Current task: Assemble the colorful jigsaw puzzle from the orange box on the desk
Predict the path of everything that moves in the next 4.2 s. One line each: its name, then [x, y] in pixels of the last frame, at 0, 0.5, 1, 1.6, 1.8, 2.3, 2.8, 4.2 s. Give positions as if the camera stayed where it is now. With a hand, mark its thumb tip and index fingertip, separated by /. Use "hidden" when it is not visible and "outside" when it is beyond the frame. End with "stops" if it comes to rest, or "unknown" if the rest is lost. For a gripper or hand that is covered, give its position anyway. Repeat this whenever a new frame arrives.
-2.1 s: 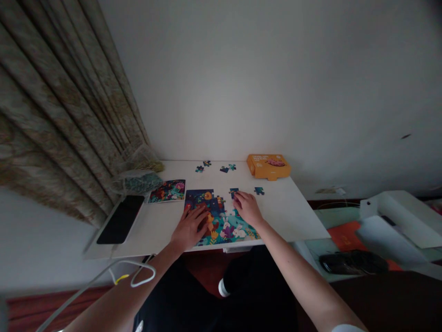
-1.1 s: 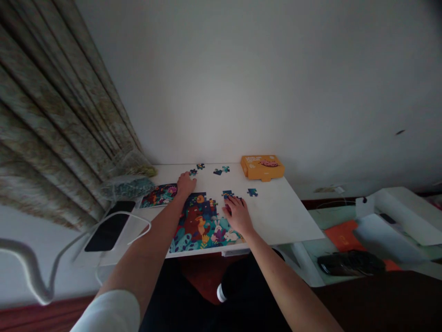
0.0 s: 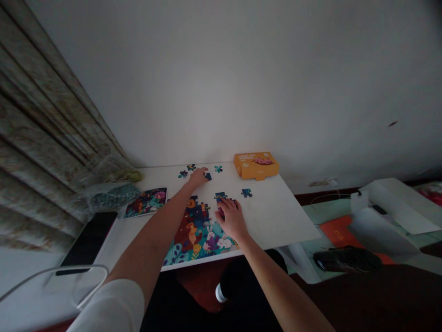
dark blue corner puzzle piece: [208, 176] [209, 202] [225, 206] [234, 192] [232, 193] stops
blue edge puzzle piece: [247, 193] [247, 193] [247, 193] [247, 193] [247, 193] [247, 193] [247, 193] [223, 216]
left hand: [210, 178]/[208, 171] [206, 202]/[203, 201] [211, 214]/[212, 209] [204, 226]/[203, 213] [204, 225]/[203, 213] [203, 226]/[203, 213] [204, 225]/[203, 213] [221, 234]/[229, 224]
right hand: [217, 212]/[215, 204] [222, 207]/[220, 202] [225, 207]/[226, 207] [234, 194]/[237, 190] [229, 193]/[232, 190] [230, 197]/[228, 193] [227, 206]/[227, 199] [225, 226]/[222, 214]

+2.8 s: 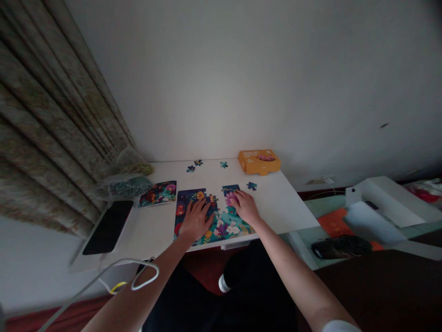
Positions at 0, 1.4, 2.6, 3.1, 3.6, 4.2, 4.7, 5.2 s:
blue edge puzzle piece: [251, 185] [232, 204] [211, 190] stops
left hand: [213, 214]/[211, 203] [230, 220]/[238, 212] [212, 195]/[213, 193] [207, 195]/[214, 194] [209, 194]/[213, 191] [212, 202]/[214, 195] [209, 213]/[209, 200] [207, 213]/[208, 202]
right hand: [233, 198]/[233, 192] [234, 214]/[230, 203] [233, 201]/[231, 197] [233, 201]/[232, 197] [233, 201]/[232, 197] [233, 201]/[232, 197] [231, 198]/[231, 195] [192, 178]/[192, 170]

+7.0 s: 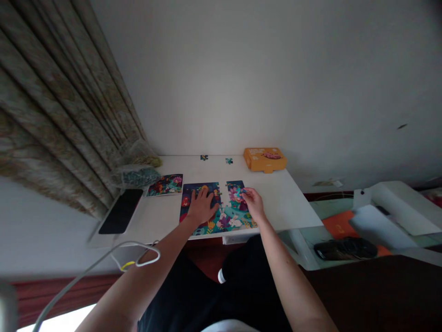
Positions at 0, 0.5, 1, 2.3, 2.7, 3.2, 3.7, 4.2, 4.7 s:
navy and teal puzzle piece: [240, 191] [241, 192] [238, 193] [223, 191] stops
left hand: [216, 203]/[214, 195] [217, 203]/[217, 195] [232, 199]/[230, 194] [223, 191]/[226, 187] [223, 193]/[226, 190] [225, 201]/[228, 195] [217, 207]/[219, 197] [206, 210]/[207, 200] [202, 211]/[206, 202]
right hand: [241, 193]/[244, 190] [243, 193]/[249, 192] [241, 193]/[245, 191] [235, 199]/[234, 194] [235, 200]/[235, 194] [235, 199]/[235, 194] [235, 199]/[235, 194] [223, 183]/[223, 179] [205, 163]/[204, 157]

